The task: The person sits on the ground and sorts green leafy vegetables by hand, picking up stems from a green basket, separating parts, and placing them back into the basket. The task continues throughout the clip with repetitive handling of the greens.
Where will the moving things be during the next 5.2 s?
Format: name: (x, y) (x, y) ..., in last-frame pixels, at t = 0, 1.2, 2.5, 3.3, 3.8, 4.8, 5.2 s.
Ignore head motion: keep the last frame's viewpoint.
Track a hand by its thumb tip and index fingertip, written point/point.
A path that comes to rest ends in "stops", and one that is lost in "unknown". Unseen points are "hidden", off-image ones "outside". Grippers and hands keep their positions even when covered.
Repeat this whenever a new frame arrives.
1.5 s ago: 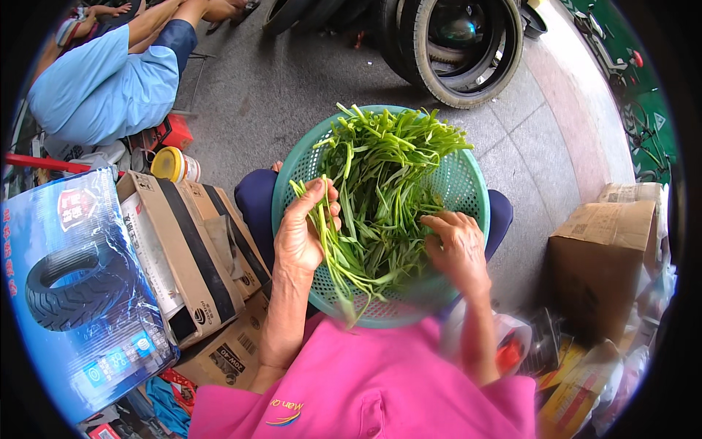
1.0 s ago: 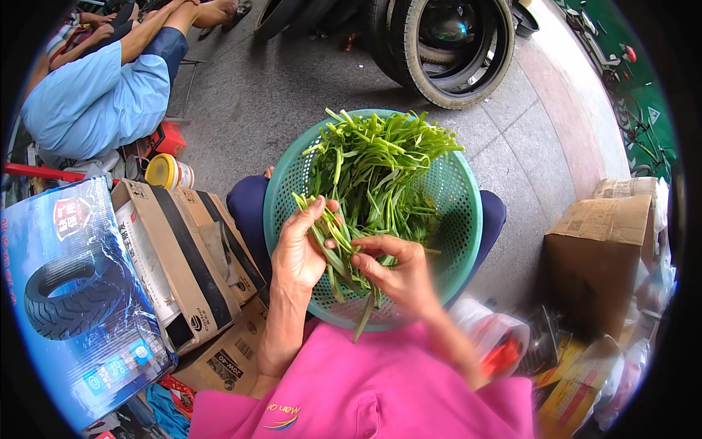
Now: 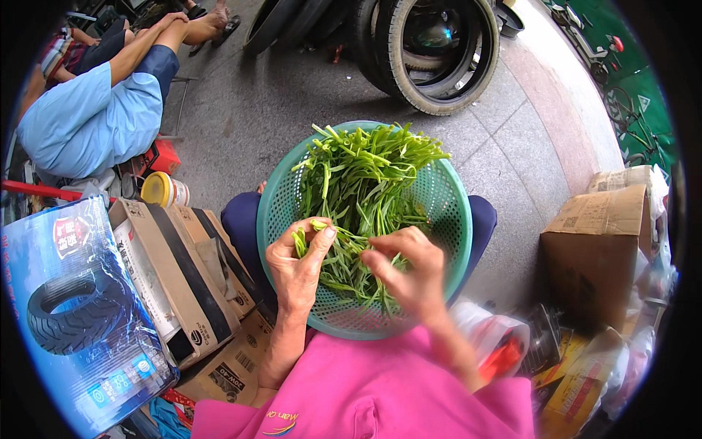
bunch of green leafy stems: (332, 250) (344, 257) (307, 255) (280, 267) (274, 270) (341, 290) (291, 259)
left hand: (329, 229)/(326, 222) (311, 223)/(329, 223) (270, 223)/(287, 212) (252, 234)/(277, 214) (250, 239)/(271, 222) (356, 274)/(362, 265) (268, 235)/(267, 221)
right hand: (364, 260)/(373, 239) (510, 175)/(529, 168) (387, 228)/(376, 230) (360, 191)/(364, 198) (397, 197)/(397, 211) (402, 237)/(391, 237) (419, 225)/(426, 223)

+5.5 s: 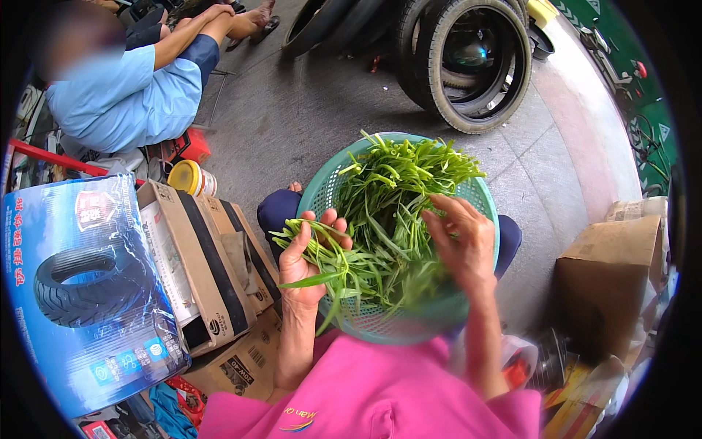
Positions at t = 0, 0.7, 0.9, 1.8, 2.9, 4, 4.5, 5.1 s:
bunch of green leafy stems: (327, 259) (320, 270) (322, 280) (361, 278) (349, 277) (366, 261) (362, 264) (361, 272)
left hand: (299, 227)/(306, 216) (320, 241)/(331, 239) (340, 248)/(343, 240) (369, 255)/(380, 248) (360, 248)/(367, 249) (367, 228)/(376, 227) (359, 231)/(365, 229) (346, 237)/(357, 238)
right hand: (425, 217)/(434, 201) (468, 188)/(460, 181) (460, 204)/(451, 196) (401, 240)/(400, 232) (466, 144)/(467, 138) (448, 237)/(443, 236) (390, 276)/(392, 266) (396, 267)/(392, 264)

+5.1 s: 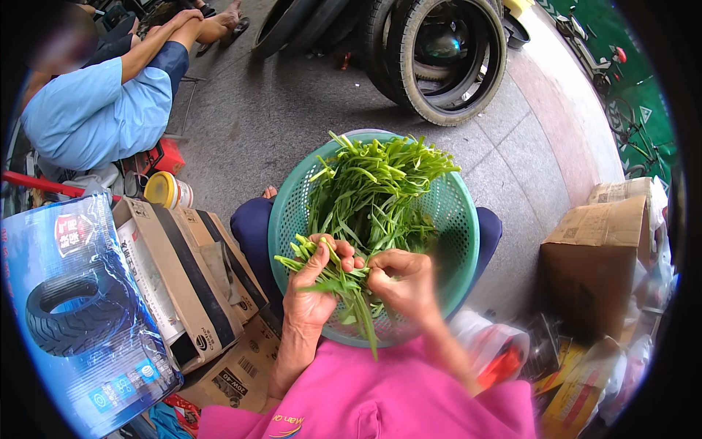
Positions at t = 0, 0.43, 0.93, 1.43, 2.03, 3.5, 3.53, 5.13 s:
bunch of green leafy stems: (338, 279) (328, 277) (300, 287) (293, 284) (330, 288) (279, 277) (278, 278) (340, 265)
left hand: (319, 245)/(330, 245) (331, 254)/(335, 254) (314, 260)/(309, 257) (311, 261)/(310, 259) (348, 270)/(351, 264) (228, 241)/(237, 238) (228, 242)/(237, 239) (366, 268)/(367, 264)
right hand: (373, 271)/(369, 267) (369, 249)/(360, 251) (362, 178)/(362, 169) (423, 206)/(414, 208) (389, 261)/(377, 246) (349, 173)/(348, 169) (357, 174)/(354, 169) (406, 248)/(406, 239)

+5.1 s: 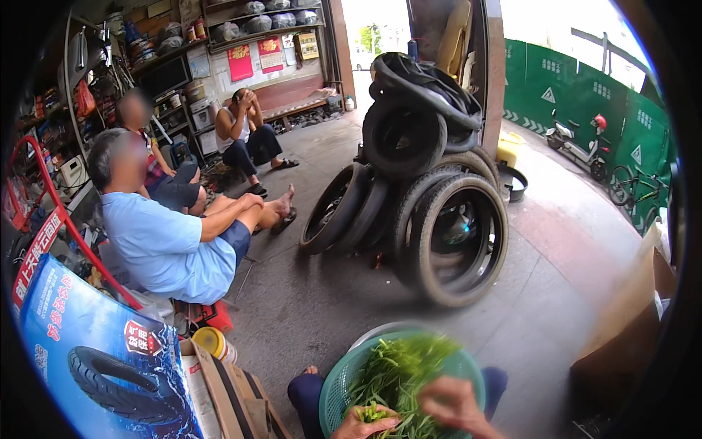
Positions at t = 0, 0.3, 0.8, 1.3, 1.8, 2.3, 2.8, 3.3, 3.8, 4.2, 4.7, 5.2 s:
bunch of green leafy stems: (375, 417) (362, 408) (377, 420) (352, 418) (357, 411) (355, 420) (492, 315) hidden hidden hidden hidden hidden
small bunch of green leafy stems: hidden hidden hidden hidden hidden hidden hidden hidden hidden (356, 382) (399, 419) (399, 425)
left hand: (395, 419)/(396, 416) (379, 412)/(384, 408) (393, 421)/(395, 414) (342, 398)/(347, 392) (347, 391)/(349, 387) (355, 409)/(357, 398) (373, 410)/(367, 387) (377, 381)/(370, 369) (384, 361)/(379, 354) (348, 360)/(355, 358) (404, 398)/(409, 399) (405, 411)/(412, 413)
right hand: (423, 402)/(422, 396) (400, 419)/(401, 413) (401, 417)/(402, 410) (466, 394)/(465, 390) (457, 404)/(457, 396) outside/(381, 392) (489, 327)/(491, 312) (445, 336)/(453, 327) (456, 344)/(463, 344) (459, 340)/(463, 340) (424, 396)/(413, 379) (424, 412)/(416, 401)

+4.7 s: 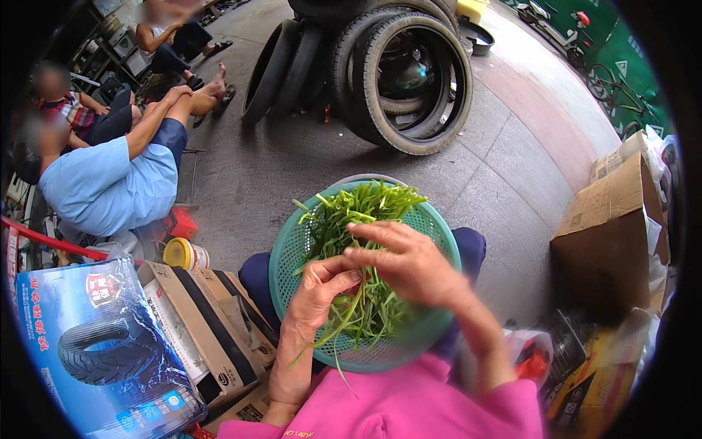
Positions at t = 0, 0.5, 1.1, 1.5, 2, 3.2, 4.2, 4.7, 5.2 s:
small bunch of green leafy stems: (353, 302) (356, 309) (347, 315) (338, 316) (335, 315) (346, 316) (286, 304) stops
left hand: (353, 273)/(361, 273) (360, 289)/(370, 290) (357, 283)/(367, 288) (331, 275)/(342, 280) (297, 273)/(309, 279) (349, 285)/(354, 288) (249, 268)/(261, 270) (273, 275)/(284, 282) (282, 275)/(292, 280)
right hand: (379, 268)/(356, 246) (384, 289)/(370, 275) (372, 293)/(371, 280) (420, 241)/(414, 238) (355, 323)/(344, 299) (363, 296)/(359, 279) (366, 267)/(367, 261) (371, 239)/(370, 234) (388, 223)/(385, 223)

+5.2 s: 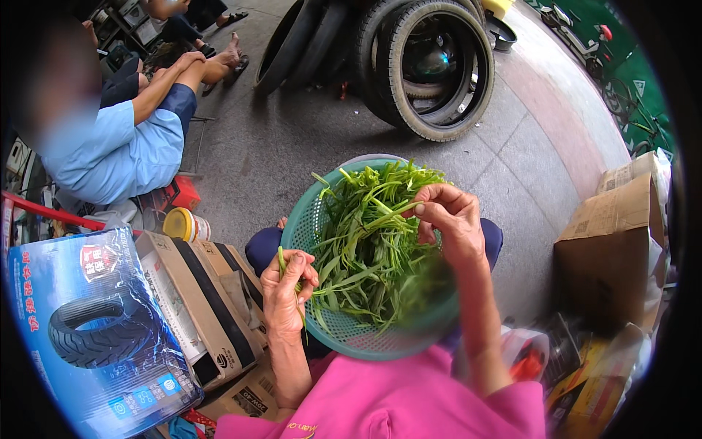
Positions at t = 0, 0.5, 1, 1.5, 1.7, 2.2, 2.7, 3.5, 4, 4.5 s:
small bunch of green leafy stems: (298, 285) (329, 281) (344, 280) (344, 294) (344, 292) (351, 304) (344, 297) (313, 266) (307, 267) (308, 273)
left hand: (297, 253)/(308, 259) (355, 278)/(353, 272) (369, 282)/(366, 269) (353, 283)/(365, 256) (345, 284)/(368, 257) (355, 284)/(374, 265) (368, 287)/(371, 287) (293, 253)/(295, 236) (288, 250)/(292, 232) (322, 257)/(315, 248)
right hand: (417, 205)/(414, 205) (407, 220)/(401, 216) (379, 268)/(378, 266) (517, 204)/(511, 196) (508, 198)/(517, 192) (398, 265)/(393, 249) (399, 285)/(394, 275) (403, 200)/(403, 193) (399, 192)/(397, 186) (397, 251)/(391, 244)

